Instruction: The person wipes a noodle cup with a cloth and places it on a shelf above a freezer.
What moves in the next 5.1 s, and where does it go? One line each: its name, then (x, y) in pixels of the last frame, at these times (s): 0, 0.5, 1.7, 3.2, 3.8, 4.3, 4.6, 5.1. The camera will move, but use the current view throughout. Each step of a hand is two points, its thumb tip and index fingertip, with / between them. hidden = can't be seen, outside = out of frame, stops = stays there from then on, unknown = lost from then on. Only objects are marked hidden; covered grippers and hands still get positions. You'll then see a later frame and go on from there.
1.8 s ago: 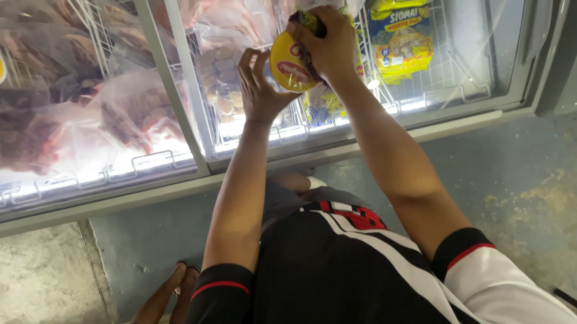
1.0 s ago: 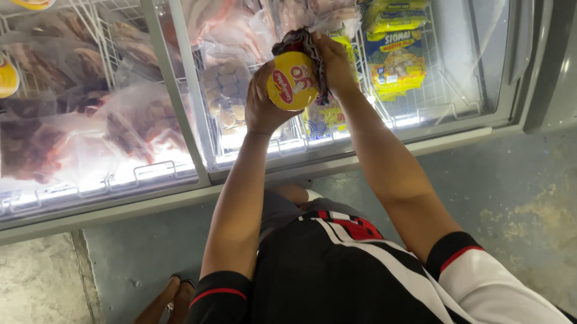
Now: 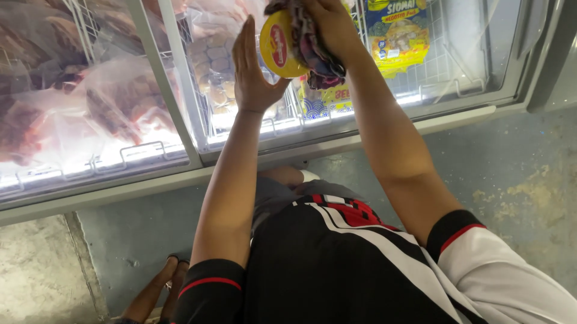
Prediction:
yellow instant noodle cup: (283, 45) (288, 37) (271, 33) (278, 54) (277, 47) (279, 46) (279, 46) (291, 27)
dark multicolored cloth: (314, 45) (324, 55) (317, 61) hidden (295, 37) (311, 44) (288, 30) (290, 55)
left hand: (297, 68)/(256, 25) (296, 67)/(248, 28) (293, 59)/(225, 28) (299, 69)/(257, 36) (293, 67)/(253, 37) (286, 63)/(264, 43) (300, 69)/(262, 38) (281, 61)/(264, 39)
right hand: outside/(296, 4) (342, 7)/(330, 9) (331, 29)/(329, 20) unknown

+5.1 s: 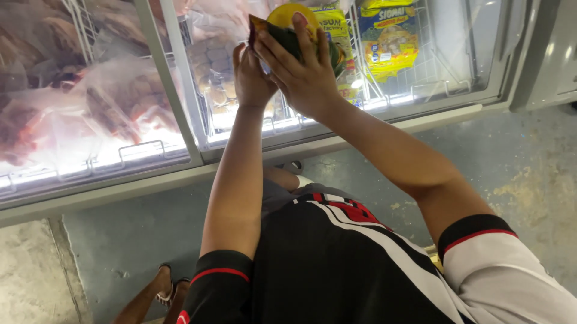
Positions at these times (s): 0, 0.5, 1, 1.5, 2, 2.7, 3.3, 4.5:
yellow instant noodle cup: (290, 23) (285, 34) (270, 23) (267, 29) (254, 25) (252, 32) (243, 20) (265, 36)
dark multicolored cloth: (293, 47) (311, 44) (305, 63) (312, 31) (300, 67) (286, 104) (279, 85) (299, 82)
left hand: (280, 57)/(264, 34) (296, 61)/(260, 29) (285, 48)/(244, 27) (282, 54)/(243, 33) (268, 48)/(228, 30) (257, 51)/(218, 37) (265, 47)/(219, 34) (289, 58)/(235, 28)
right hand: (274, 67)/(262, 38) (315, 9)/(306, 6) (304, 32)/(302, 5) outside/(276, 7) (291, 32)/(285, 13) (267, 90)/(272, 61) (291, 55)/(273, 52) (309, 36)/(290, 32)

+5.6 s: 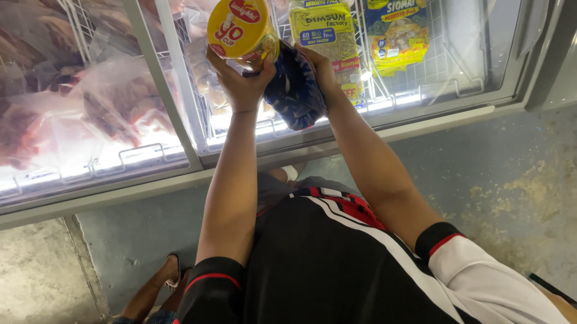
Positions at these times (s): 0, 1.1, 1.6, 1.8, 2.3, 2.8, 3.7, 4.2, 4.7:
yellow instant noodle cup: (243, 31) (252, 32) (254, 34) (255, 32) (254, 33) (262, 44) (265, 48) (266, 50) (270, 37)
dark multicolored cloth: (295, 87) (299, 86) (306, 81) (301, 90) (300, 92) (301, 95) (273, 22) (303, 11) outside
left hand: (270, 57)/(216, 39) (273, 61)/(223, 38) (270, 60)/(222, 39) (276, 60)/(227, 37) (273, 62)/(224, 41) (284, 67)/(231, 38) (273, 60)/(240, 31) (287, 70)/(246, 36) (285, 62)/(243, 31)
right hand: (302, 44)/(286, 50) (313, 35)/(274, 45) (319, 42)/(289, 35) (304, 40)/(276, 40) (312, 39)/(277, 38) (311, 33)/(271, 43) (237, 64)/(225, 26) outside/(240, 2) outside

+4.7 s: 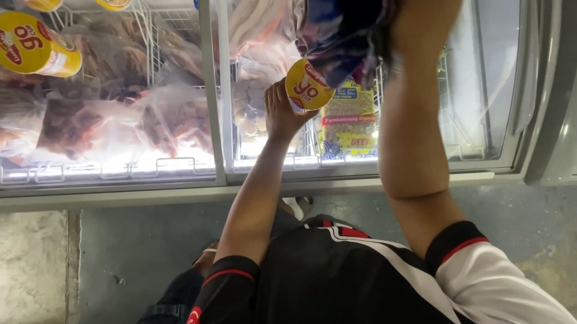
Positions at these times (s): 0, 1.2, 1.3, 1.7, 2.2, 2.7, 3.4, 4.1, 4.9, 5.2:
yellow instant noodle cup: (310, 85) (319, 75) (316, 78) (302, 90) (304, 85) (305, 80) (306, 74) (297, 68) (295, 78) (294, 78)
dark multicolored cloth: (343, 36) (298, 80) (304, 79) (299, 60) (307, 55) (306, 63) (311, 40) (304, 87) (294, 44) (311, 52)
left hand: (318, 106)/(290, 77) (298, 102)/(282, 83) (302, 100)/(288, 84) (318, 107)/(285, 81) (316, 107)/(286, 81) (298, 92)/(277, 71) (315, 97)/(283, 74) (290, 90)/(277, 73) (311, 95)/(275, 80) (311, 98)/(276, 80)
right hand: outside (290, 110)/(287, 79) (298, 104)/(300, 71) (276, 39)/(298, 50) (316, 35)/(313, 42) (274, 87)/(269, 64) (306, 4)/(309, 29) (292, 115)/(298, 88) (284, 29)/(300, 38) (304, 41)/(314, 41)

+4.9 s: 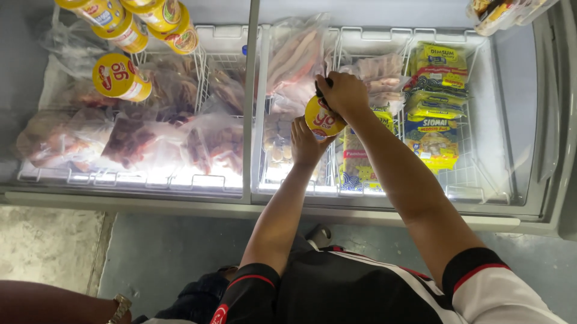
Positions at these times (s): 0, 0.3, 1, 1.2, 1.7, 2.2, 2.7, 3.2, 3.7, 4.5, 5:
yellow instant noodle cup: (325, 116) (324, 116) (321, 120) (321, 118) (317, 120) (316, 124) (315, 129) (318, 118) (307, 121) (315, 131) (320, 137)
dark multicolored cloth: (326, 88) (340, 95) (344, 102) (336, 92) (327, 96) (334, 110) (349, 113) (346, 138) (363, 116) (325, 121) (328, 123)
left hand: (338, 132)/(307, 117) (338, 134)/(308, 117) (337, 137)/(306, 118) (335, 137)/(306, 116) (330, 137)/(304, 116) (324, 139)/(301, 114) (334, 142)/(305, 117) (332, 136)/(303, 118) (319, 135)/(308, 123) (333, 154)/(312, 131) (332, 151)/(310, 126)
right hand: (318, 76)/(332, 83) (335, 86)/(343, 86) (304, 93)/(320, 89) (305, 79)/(321, 86) (316, 104)/(324, 86) (287, 118)/(289, 96) (294, 97)/(314, 103) (330, 109)/(338, 99) (404, 76)/(389, 62) (328, 112)/(333, 88) (309, 102)/(323, 101)

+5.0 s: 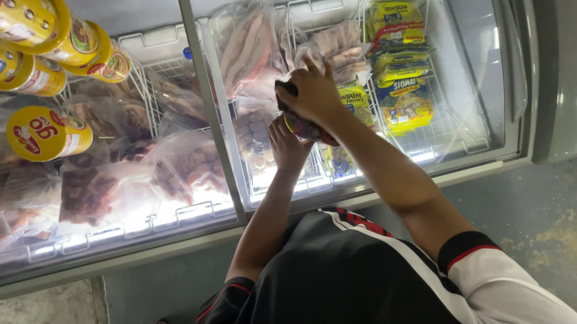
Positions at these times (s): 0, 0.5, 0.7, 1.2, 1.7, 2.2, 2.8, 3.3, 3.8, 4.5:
yellow instant noodle cup: (298, 124) (300, 116) (298, 116) (296, 118) (305, 113) (305, 120) (310, 119) (310, 86) (323, 100) (305, 58)
dark multicolored cloth: (305, 110) (314, 128) (309, 102) (312, 111) (320, 140) (314, 112) (323, 102) (328, 116) (347, 124) (338, 127)
left hand: (314, 135)/(283, 115) (302, 128)/(283, 114) (301, 130)/(286, 114) (320, 130)/(281, 112) (293, 124)/(282, 113) (317, 136)/(288, 109) (320, 137)/(292, 113) (324, 102)/(285, 73) (341, 140)/(288, 87) (330, 95)/(269, 40)
right hand: (278, 93)/(292, 85) (314, 113)/(324, 93) (286, 124)/(292, 94) (283, 71)/(287, 66) (318, 135)/(331, 113) (284, 85)/(303, 93) (296, 68)/(308, 81) (350, 108)/(331, 90) (373, 63)/(340, 45) (340, 73)/(317, 72)

